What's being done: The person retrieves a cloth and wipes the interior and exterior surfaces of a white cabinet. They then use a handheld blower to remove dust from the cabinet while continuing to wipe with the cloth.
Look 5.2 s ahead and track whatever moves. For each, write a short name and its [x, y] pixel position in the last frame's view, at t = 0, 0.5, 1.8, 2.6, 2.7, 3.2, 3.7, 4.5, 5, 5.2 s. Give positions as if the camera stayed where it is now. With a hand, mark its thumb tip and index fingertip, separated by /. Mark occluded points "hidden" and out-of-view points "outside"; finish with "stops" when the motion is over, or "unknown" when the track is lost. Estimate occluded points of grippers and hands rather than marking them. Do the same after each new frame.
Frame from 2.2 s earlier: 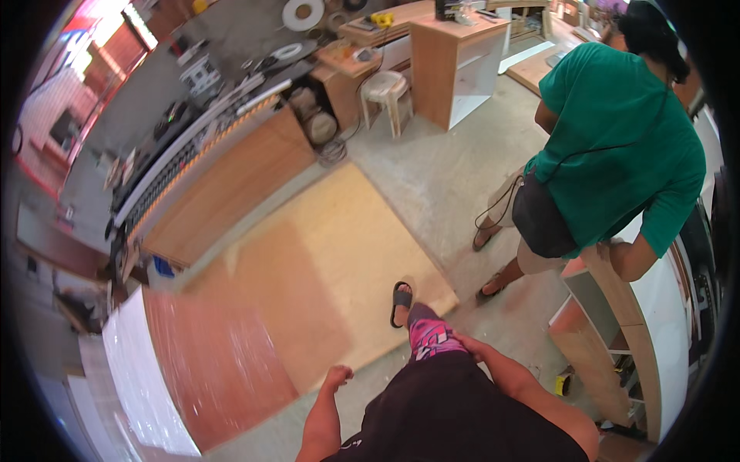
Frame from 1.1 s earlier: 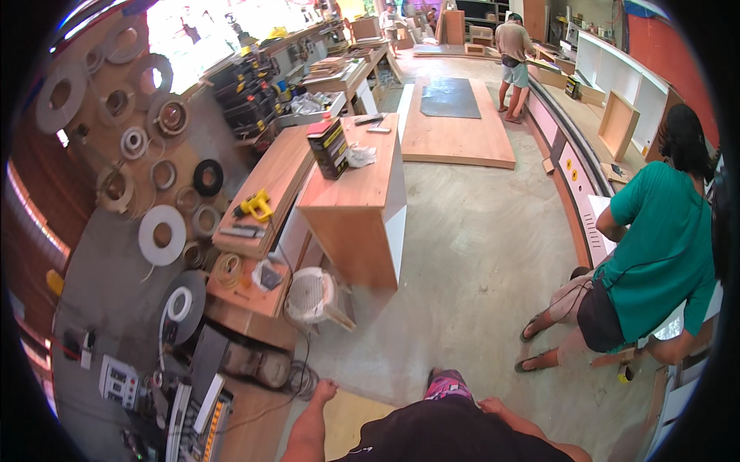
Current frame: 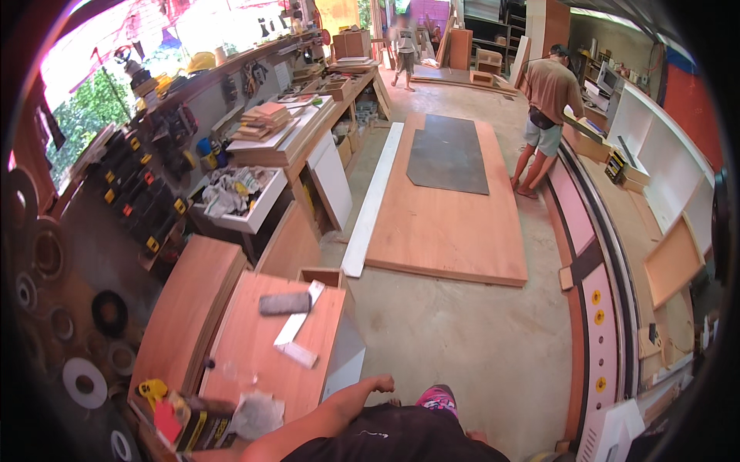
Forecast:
left hand: [392, 390]/[386, 392] [386, 297]/[383, 300] [375, 148]/[377, 153] [344, 68]/[347, 72] [336, 65]/[338, 68] [309, 78]/[308, 82] [296, 97]/[295, 98] [294, 100]/[294, 103] [298, 81]/[297, 82] [323, 70]/[322, 70]
right hand: [463, 431]/[463, 436] [489, 295]/[493, 300] [429, 113]/[429, 118] [386, 103]/[388, 109] [378, 94]/[380, 101] [369, 86]/[364, 91] [373, 86]/[373, 92] [371, 84]/[368, 90] [374, 83]/[372, 88] [360, 72]/[358, 74]

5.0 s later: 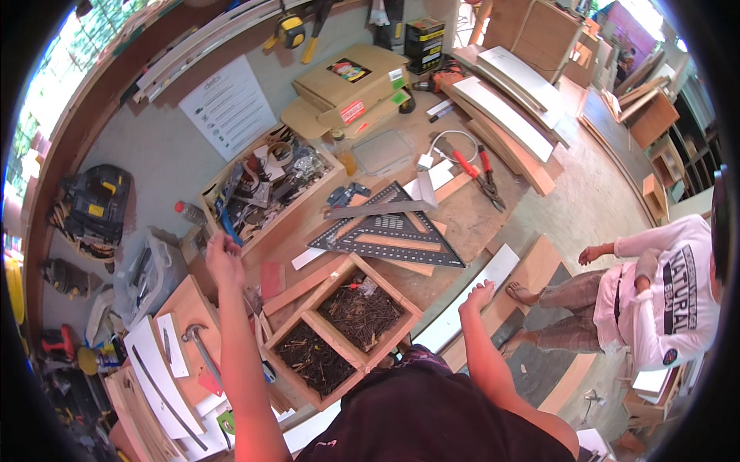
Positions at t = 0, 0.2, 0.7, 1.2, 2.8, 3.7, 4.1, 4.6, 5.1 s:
cream-handled pliers: [261, 323] [261, 323] [261, 323] [261, 323] [261, 323] [261, 323] [260, 309] [255, 312] [248, 395]
left hand: [219, 235]/[220, 233] [301, 261]/[300, 254] [298, 334]/[304, 334] [290, 366]/[294, 363] [335, 373]/[303, 362] [267, 322]/[258, 317] [261, 322]/[257, 319] [265, 323]/[256, 323] [275, 398]/[278, 400]
right hand: [493, 281]/[482, 280] [475, 277]/[462, 279] [439, 266]/[432, 280] [383, 256]/[382, 269] [402, 259]/[405, 259] [422, 269]/[423, 273] [416, 267]/[420, 271] [394, 302]/[405, 287] [374, 272]/[383, 257]

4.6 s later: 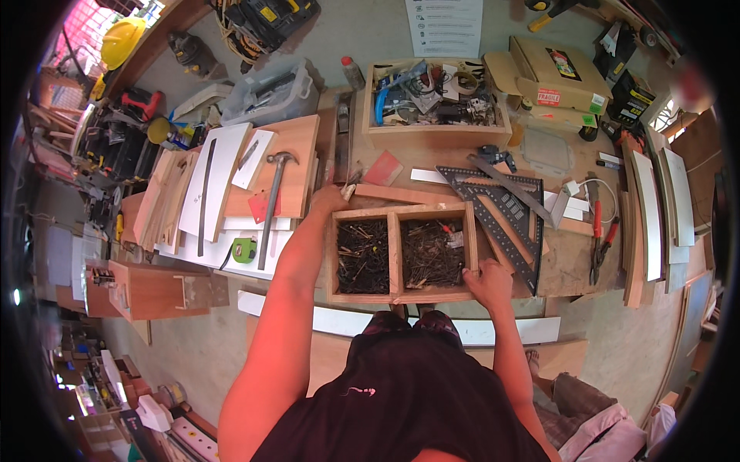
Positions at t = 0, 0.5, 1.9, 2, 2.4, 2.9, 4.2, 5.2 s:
cream-handled pliers: [350, 186] [217, 295] [254, 435] [244, 427] [197, 413] [166, 400] [101, 326] [86, 330]
left hand: [349, 201]/[341, 196] [308, 257]/[308, 262] [287, 429]/[294, 432] [283, 428]/[290, 431] [237, 415]/[245, 418] [186, 400]/[190, 403] [116, 328]/[118, 330] [100, 330]/[101, 331]
right hand: [466, 273]/[482, 270] [478, 233]/[492, 230] [238, 325]/[243, 322] [215, 326]/[220, 324] [164, 344]/[167, 341] [181, 339]/[185, 336] [122, 311]/[125, 307] [96, 325]/[97, 326]

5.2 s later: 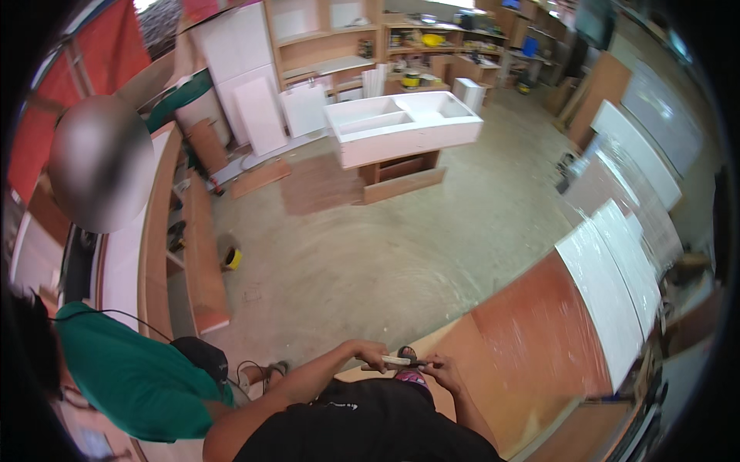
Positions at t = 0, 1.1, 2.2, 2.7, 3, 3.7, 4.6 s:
cream-handled pliers: [404, 363] [272, 227] [286, 105] [343, 92] [368, 93] [347, 142] [342, 148]
left hand: [383, 373]/[378, 368] [274, 232]/[273, 234] [279, 107]/[279, 109] [338, 88]/[339, 90] [367, 87]/[368, 90] [352, 135]/[354, 139] [353, 142]/[350, 147]
right hand: [419, 368]/[419, 364] [342, 195]/[346, 202] [312, 105]/[314, 111] [332, 99]/[331, 105] [348, 93]/[349, 97] [350, 141]/[352, 143] [347, 145]/[347, 146]

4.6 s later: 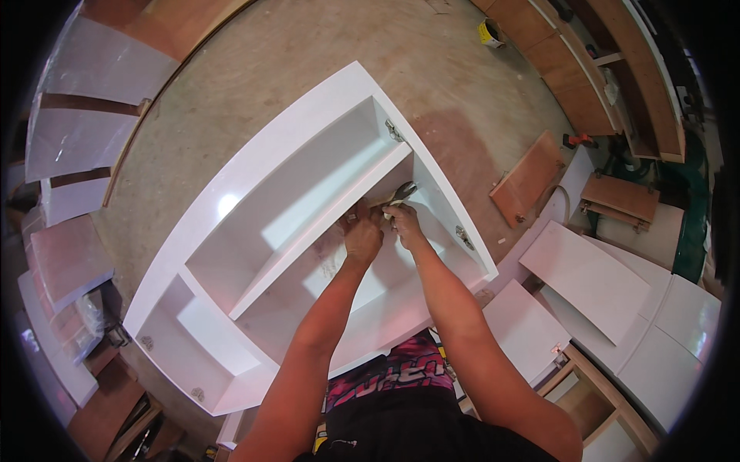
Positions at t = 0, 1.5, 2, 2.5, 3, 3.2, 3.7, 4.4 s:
cream-handled pliers: [397, 199] [398, 200] [399, 200] [399, 201] [398, 200] [398, 201] [364, 227] [399, 203]
left hand: [376, 231]/[377, 207] [380, 223]/[373, 204] [381, 225]/[372, 205] [383, 226]/[374, 207] [383, 227]/[374, 207] [382, 230]/[374, 207] [353, 250]/[347, 232] [389, 241]/[376, 195]
right hand: [385, 207]/[387, 209] [382, 206]/[382, 205] [380, 204]/[382, 202] [381, 205]/[382, 205] [379, 205]/[381, 205] [380, 204]/[381, 204] [351, 236]/[354, 235] [385, 205]/[386, 209]

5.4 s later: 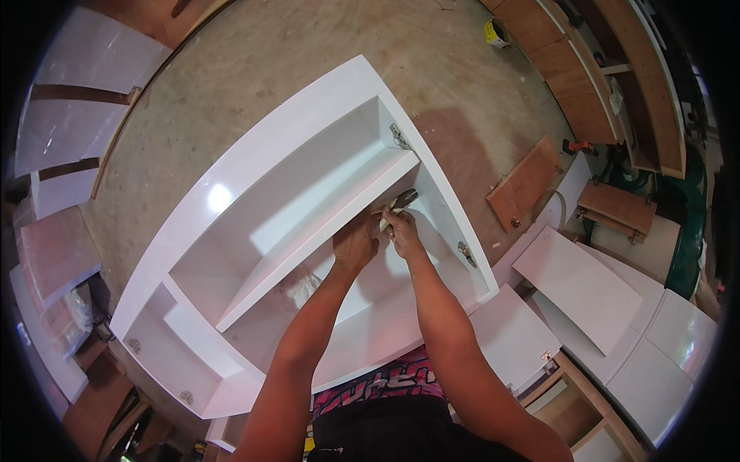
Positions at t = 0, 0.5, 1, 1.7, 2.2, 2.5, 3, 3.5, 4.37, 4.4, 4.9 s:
cream-handled pliers: [395, 208] [397, 206] [397, 208] [397, 206] [397, 207] [396, 208] [397, 206] [398, 206] [345, 286] [346, 289] [356, 342]
left hand: [373, 241]/[368, 205] [374, 233]/[365, 209] [378, 236]/[370, 211] [383, 235]/[369, 213] [381, 237]/[369, 212] [381, 240]/[369, 215] [374, 232]/[371, 206] [377, 236]/[373, 209] [331, 314]/[318, 291] [331, 318]/[318, 295] [327, 369]/[322, 334]
right hand: [385, 206]/[383, 215] [372, 206]/[374, 206] [374, 206]/[374, 208] [374, 207]/[375, 212] [374, 206]/[374, 212] [373, 208]/[375, 214] [371, 204]/[373, 212] [373, 203]/[375, 208] [354, 286]/[345, 285] [365, 284]/[353, 283] [398, 340]/[400, 332]

